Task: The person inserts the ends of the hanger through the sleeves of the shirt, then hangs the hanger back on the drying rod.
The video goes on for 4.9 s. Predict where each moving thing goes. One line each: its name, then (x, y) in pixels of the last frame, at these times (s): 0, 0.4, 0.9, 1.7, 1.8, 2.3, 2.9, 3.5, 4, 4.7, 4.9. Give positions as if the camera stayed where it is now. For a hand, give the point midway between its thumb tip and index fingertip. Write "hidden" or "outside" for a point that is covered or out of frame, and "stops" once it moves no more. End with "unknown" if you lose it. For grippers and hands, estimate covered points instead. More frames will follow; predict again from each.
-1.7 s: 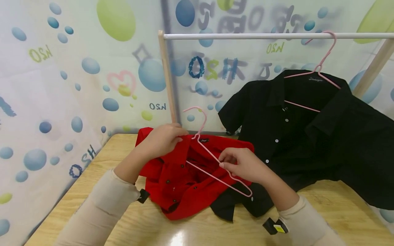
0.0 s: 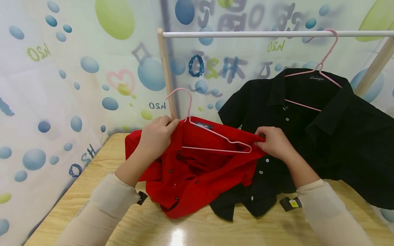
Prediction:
red short-sleeved shirt: (191, 167) (190, 166) (190, 168) (194, 170) (196, 169) stops
pink wire hanger: (190, 122) (192, 121) (189, 122) (195, 124) (194, 123) (198, 124) (193, 123) (200, 124) (201, 121) stops
left hand: (171, 124) (174, 123) (173, 125) (177, 132) (177, 133) (182, 136) (180, 133) (177, 132) (165, 131) stops
right hand: (252, 142) (252, 147) (250, 147) (236, 138) (231, 140) (207, 150) (222, 135) (231, 133) (240, 139) (252, 134) (246, 138)

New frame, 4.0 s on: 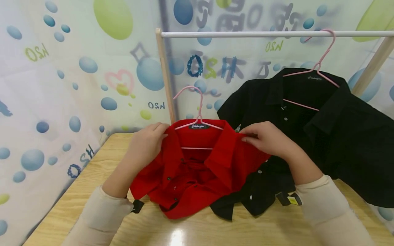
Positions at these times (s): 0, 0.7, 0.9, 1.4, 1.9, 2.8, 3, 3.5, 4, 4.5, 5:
red short-sleeved shirt: (196, 168) (197, 168) (197, 168) (197, 168) (200, 170) (209, 167) (216, 165) (225, 159) (232, 153) (236, 145) (238, 130)
pink wire hanger: (199, 121) (199, 121) (201, 121) (213, 118) (223, 125) (245, 120) (252, 116) (262, 108) (265, 97) (264, 82) (263, 56)
left hand: (164, 131) (163, 130) (166, 129) (176, 124) (187, 127) (173, 122) (168, 118) (163, 106) (166, 95) (170, 96) (170, 97)
right hand: (239, 138) (251, 133) (245, 138) (250, 144) (257, 153) (280, 149) (284, 147) (293, 141) (299, 130) (301, 111) (299, 86)

